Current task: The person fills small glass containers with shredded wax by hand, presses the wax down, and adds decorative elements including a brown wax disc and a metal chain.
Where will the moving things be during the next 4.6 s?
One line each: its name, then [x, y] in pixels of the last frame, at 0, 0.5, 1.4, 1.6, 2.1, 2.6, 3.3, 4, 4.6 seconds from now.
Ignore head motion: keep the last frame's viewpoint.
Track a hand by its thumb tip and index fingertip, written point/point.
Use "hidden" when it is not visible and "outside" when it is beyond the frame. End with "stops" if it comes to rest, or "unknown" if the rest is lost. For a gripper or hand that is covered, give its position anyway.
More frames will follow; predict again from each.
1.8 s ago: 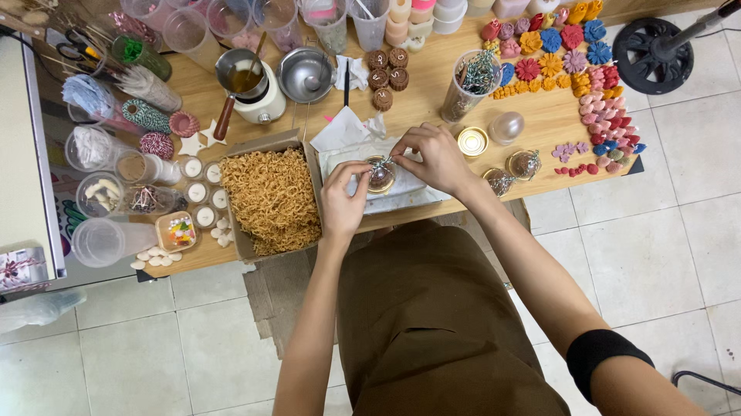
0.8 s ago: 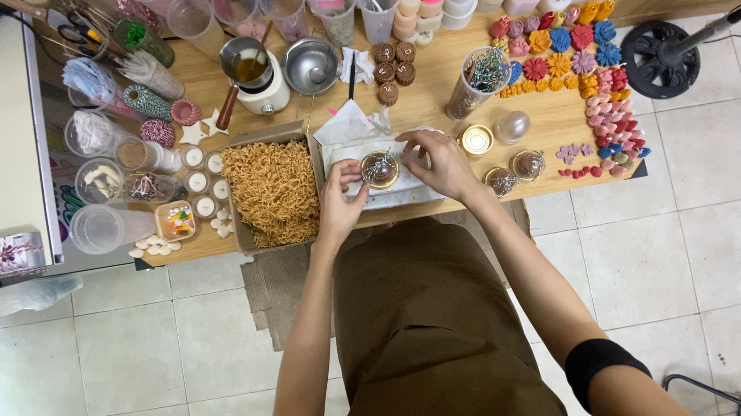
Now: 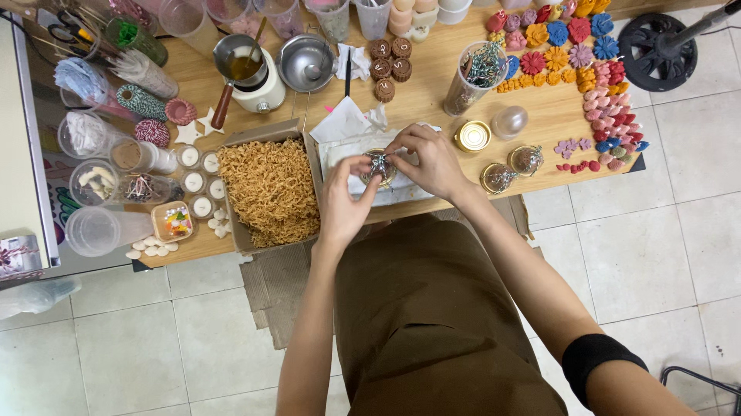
clear dome container with gold base and twine bow: [377, 168] [378, 166] [382, 164] [382, 165] [382, 166] [378, 163] [377, 165] [407, 148] [485, 161]
left hand: [378, 178]/[366, 159] [384, 163]/[386, 154] [388, 158]/[388, 155] [389, 159]/[387, 154] [390, 161]/[389, 155] [386, 156]/[372, 138] [357, 179]/[332, 160] [373, 200]/[351, 181] [381, 211]/[364, 189]
right hand: [391, 159]/[391, 152] [391, 163]/[396, 158] [399, 159]/[398, 157] [402, 161]/[400, 159] [402, 163]/[400, 158] [407, 163]/[404, 157] [399, 179]/[359, 134] [412, 176]/[393, 119] [475, 185]/[486, 138]

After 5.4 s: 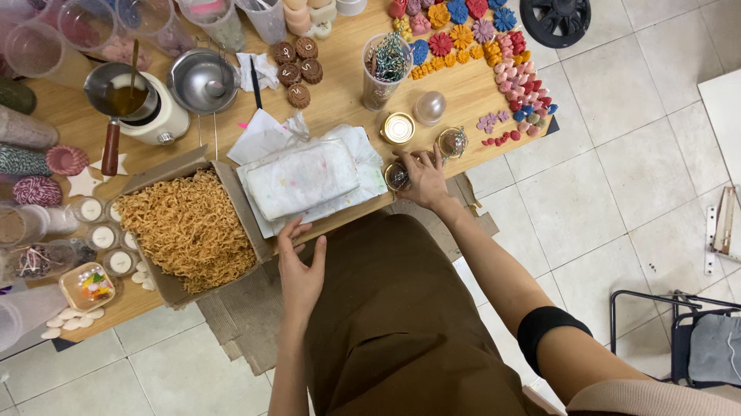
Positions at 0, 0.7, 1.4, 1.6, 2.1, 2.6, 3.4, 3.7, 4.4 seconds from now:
round gold container base: [397, 127] [389, 129] [389, 132] [386, 128] [322, 205] [322, 223] [295, 178] [292, 184] [294, 188]
round gold container base: hidden hidden hidden hidden [309, 206] [307, 229] [238, 262] [258, 248] [411, 149]
left hand: [322, 238]/[298, 218] [322, 239]/[302, 219] [337, 243]/[322, 221] [345, 243]/[328, 220] [329, 222]/[301, 175] [326, 242]/[306, 192] [203, 270]/[251, 233] [235, 256]/[258, 234] [322, 245]/[335, 230]
right hand: [397, 198]/[396, 149] [392, 150]/[393, 108] [390, 151]/[398, 110] [385, 148]/[398, 104] [333, 234]/[304, 183] [324, 261]/[301, 202] [294, 210]/[274, 158] [284, 214]/[273, 162] [401, 165]/[410, 126]

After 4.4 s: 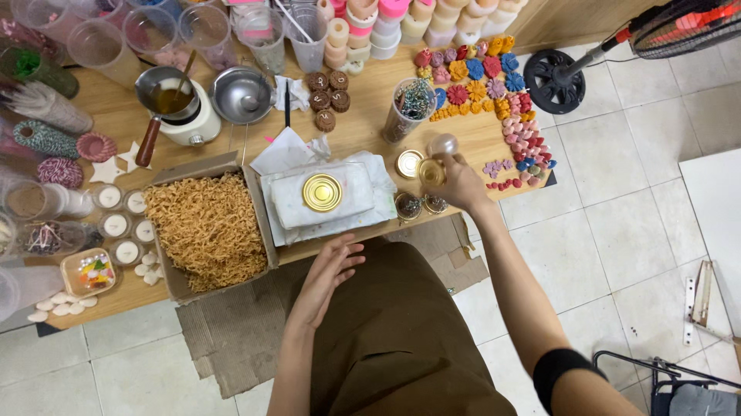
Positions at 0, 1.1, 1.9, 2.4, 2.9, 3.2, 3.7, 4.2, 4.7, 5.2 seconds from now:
round gold container base: [432, 173] [410, 166] stops
clump of tan crinkled shreds: hidden hidden [234, 215] [232, 227] [210, 210] [211, 217] [194, 152] [173, 97] [226, 190] [292, 204]
left hand: [343, 248]/[354, 237] [230, 265]/[224, 250] [203, 268]/[167, 258] [216, 268]/[159, 244] [241, 220]/[223, 207] [227, 227]/[204, 211] [225, 236]/[212, 220] [233, 253]/[194, 229] [172, 194]/[208, 145] [279, 187]/[286, 152]
right hand: [420, 187]/[432, 154] [382, 200]/[384, 167] [244, 219]/[223, 205] [247, 227]/[223, 215] [211, 216]/[200, 203] [222, 219]/[204, 208] [191, 142]/[193, 158] [162, 77]/[166, 99] [235, 191]/[219, 171] [277, 223]/[264, 181]

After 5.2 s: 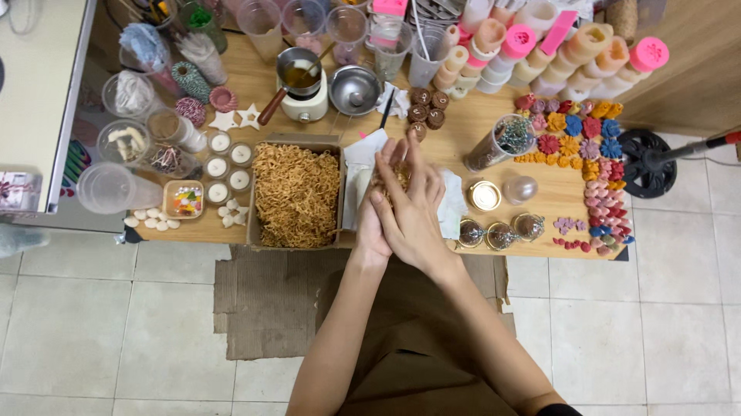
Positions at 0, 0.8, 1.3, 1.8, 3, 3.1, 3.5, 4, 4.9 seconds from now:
clump of tan crinkled shreds: [389, 187] hidden hidden hidden hidden hidden hidden [410, 209] [419, 204]
left hand: [381, 171]/[393, 144] [406, 182]/[435, 178] [409, 181]/[430, 162] [407, 194]/[430, 172] [397, 199]/[465, 192] [399, 193]/[431, 184] [391, 198]/[430, 187] [391, 181]/[418, 174] [413, 199]/[413, 190]
right hand: [376, 198]/[379, 158] [434, 176]/[435, 137] [415, 191]/[403, 156] [430, 207]/[422, 162] [374, 224]/[368, 187] [390, 207]/[390, 168] [378, 212]/[380, 169] [413, 220]/[415, 197] [432, 204]/[429, 189]

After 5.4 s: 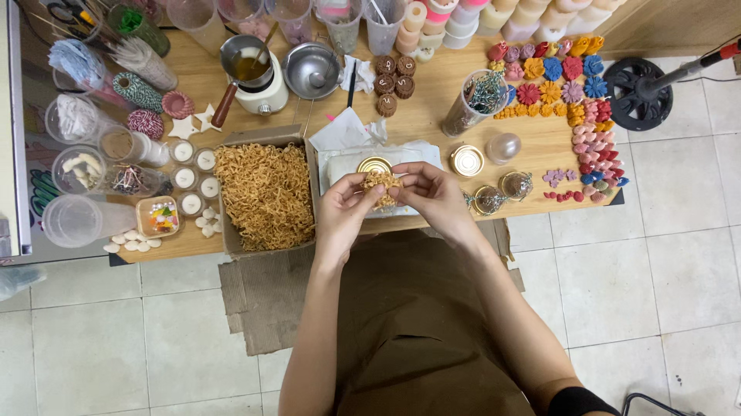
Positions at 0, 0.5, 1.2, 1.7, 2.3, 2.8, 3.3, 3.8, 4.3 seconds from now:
clump of tan crinkled shreds: [382, 188] [386, 188] [380, 193] [370, 171] stops
left hand: [381, 187]/[377, 175] [377, 186]/[380, 175] [376, 195]/[369, 176] [335, 199]/[327, 186] [362, 196]/[366, 175] [388, 205]/[377, 175] [380, 227]/[364, 181] [379, 219]/[369, 183] [373, 224]/[372, 186]
right hand: [395, 192]/[392, 171] [398, 186]/[392, 175] [394, 192]/[388, 179] [382, 166]/[385, 158] [400, 174]/[396, 165] [388, 184]/[383, 172] [386, 207]/[381, 174] [386, 203]/[377, 176] [399, 190]/[388, 165]

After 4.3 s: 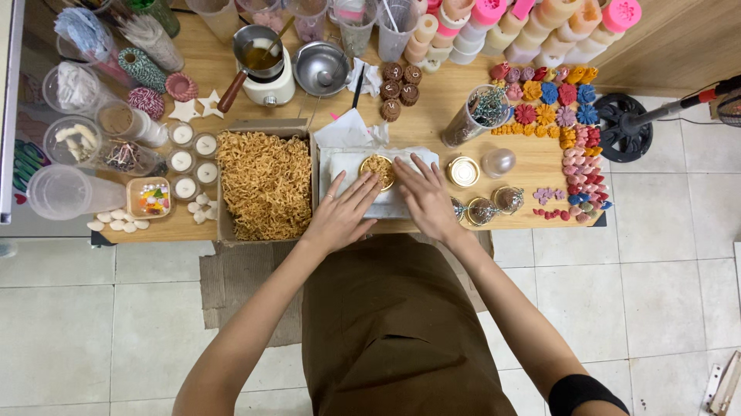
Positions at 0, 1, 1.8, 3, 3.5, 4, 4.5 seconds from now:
left hand: [374, 220]/[378, 182] [382, 215]/[382, 181] [379, 207]/[373, 172] [378, 196]/[380, 164] [369, 187]/[376, 173] [380, 181]/[376, 178] [379, 179]/[372, 159]
right hand: [404, 189]/[394, 164] [404, 183]/[398, 149] [389, 193]/[380, 161] [398, 194]/[391, 164] [394, 190]/[392, 159] [388, 184]/[390, 173] [389, 186]/[391, 174]

